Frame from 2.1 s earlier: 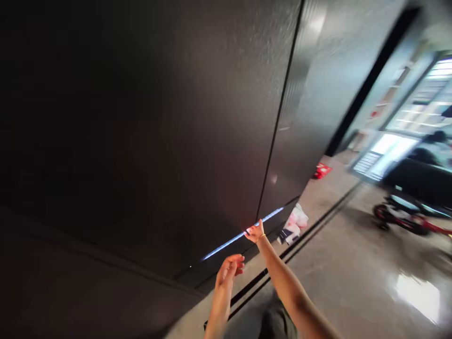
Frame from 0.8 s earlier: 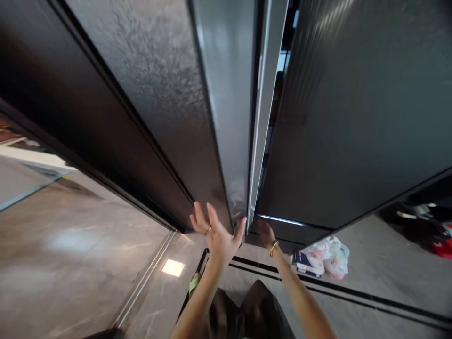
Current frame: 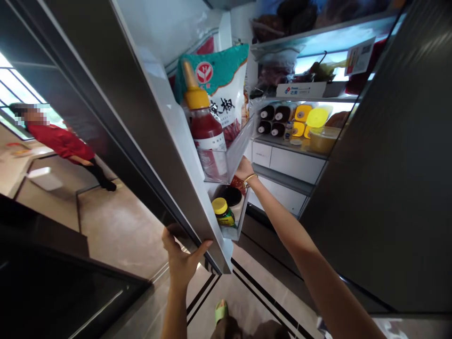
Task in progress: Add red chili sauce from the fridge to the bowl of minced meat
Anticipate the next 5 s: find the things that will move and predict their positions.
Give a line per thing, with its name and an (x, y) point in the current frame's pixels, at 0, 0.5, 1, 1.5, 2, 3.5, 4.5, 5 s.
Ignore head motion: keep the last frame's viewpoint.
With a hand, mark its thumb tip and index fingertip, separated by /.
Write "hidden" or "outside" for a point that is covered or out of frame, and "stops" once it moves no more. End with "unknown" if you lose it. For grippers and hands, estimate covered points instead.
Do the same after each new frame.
dark left fridge door: (166, 141) (166, 143) (249, 120) (249, 120) hidden hidden hidden hidden
red chili sauce bottle: hidden (273, 169) (257, 262) (154, 197) (108, 165) (100, 132) (106, 124) (110, 123)
white bottle cap: hidden (325, 152) (213, 169) (161, 176) (111, 150) (110, 128) (129, 127) hidden
pair of red chopsticks: hidden hidden hidden hidden hidden hidden (114, 112) (124, 115)
left hand: (208, 238)/(178, 223) (205, 237)/(175, 220) (241, 304)/(240, 225) (162, 209)/(152, 196) (109, 170)/(121, 166) (103, 132)/(97, 132) (107, 124)/(105, 124) unknown

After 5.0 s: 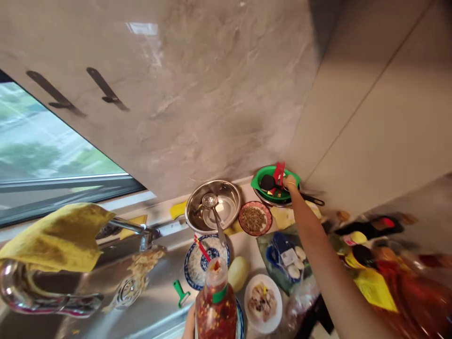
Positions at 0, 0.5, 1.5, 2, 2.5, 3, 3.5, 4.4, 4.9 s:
red chili sauce bottle: outside (234, 270) outside outside outside outside outside outside outside
pair of red chopsticks: (281, 175) (280, 163) hidden hidden outside outside outside outside outside
right hand: (282, 177)/(282, 179) (282, 166)/(283, 169) outside outside outside (214, 335)/outside (236, 317)/(236, 321) (214, 334)/(215, 337) (235, 314)/(236, 316)

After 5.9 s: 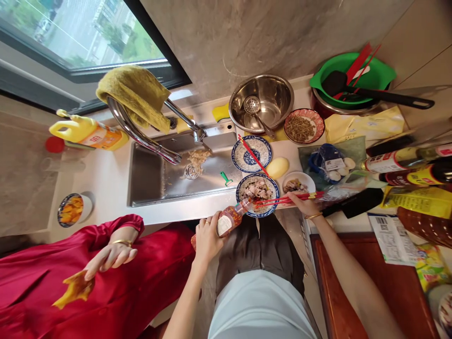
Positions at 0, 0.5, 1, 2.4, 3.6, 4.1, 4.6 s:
pair of red chopsticks: (290, 199) (290, 200) (300, 197) (293, 192) (278, 191) (290, 193) (289, 190)
right hand: (288, 193)/(283, 197) (288, 196)/(284, 198) (299, 191)/(290, 193) (287, 189)/(280, 190) (270, 191)/(266, 192) (286, 189)/(281, 190) (288, 185)/(283, 187)

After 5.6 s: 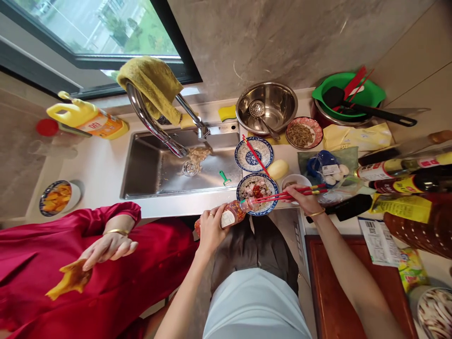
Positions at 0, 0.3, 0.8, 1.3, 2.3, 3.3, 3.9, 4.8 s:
pair of red chopsticks: (290, 194) (276, 189) (282, 189) (293, 190) (289, 194) (278, 190) (294, 193) (303, 194)
right hand: (287, 189)/(284, 192) (265, 189)/(261, 193) (271, 191)/(268, 193) (288, 186)/(282, 188) (278, 195)/(273, 195) (269, 191)/(264, 193) (286, 191)/(281, 193) (304, 189)/(296, 191)

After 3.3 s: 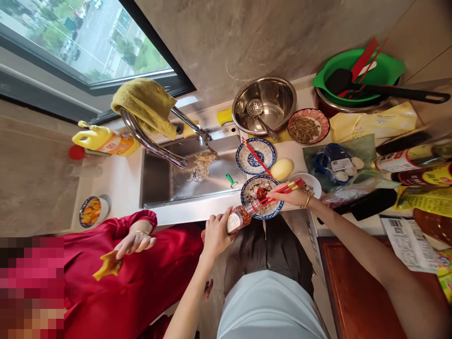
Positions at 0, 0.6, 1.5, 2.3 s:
pair of red chopsticks: (280, 193) (297, 196) (306, 198) (293, 236)
right hand: (270, 196)/(266, 197) (288, 195)/(284, 197) (306, 192)/(298, 193) (291, 231)/(282, 222)

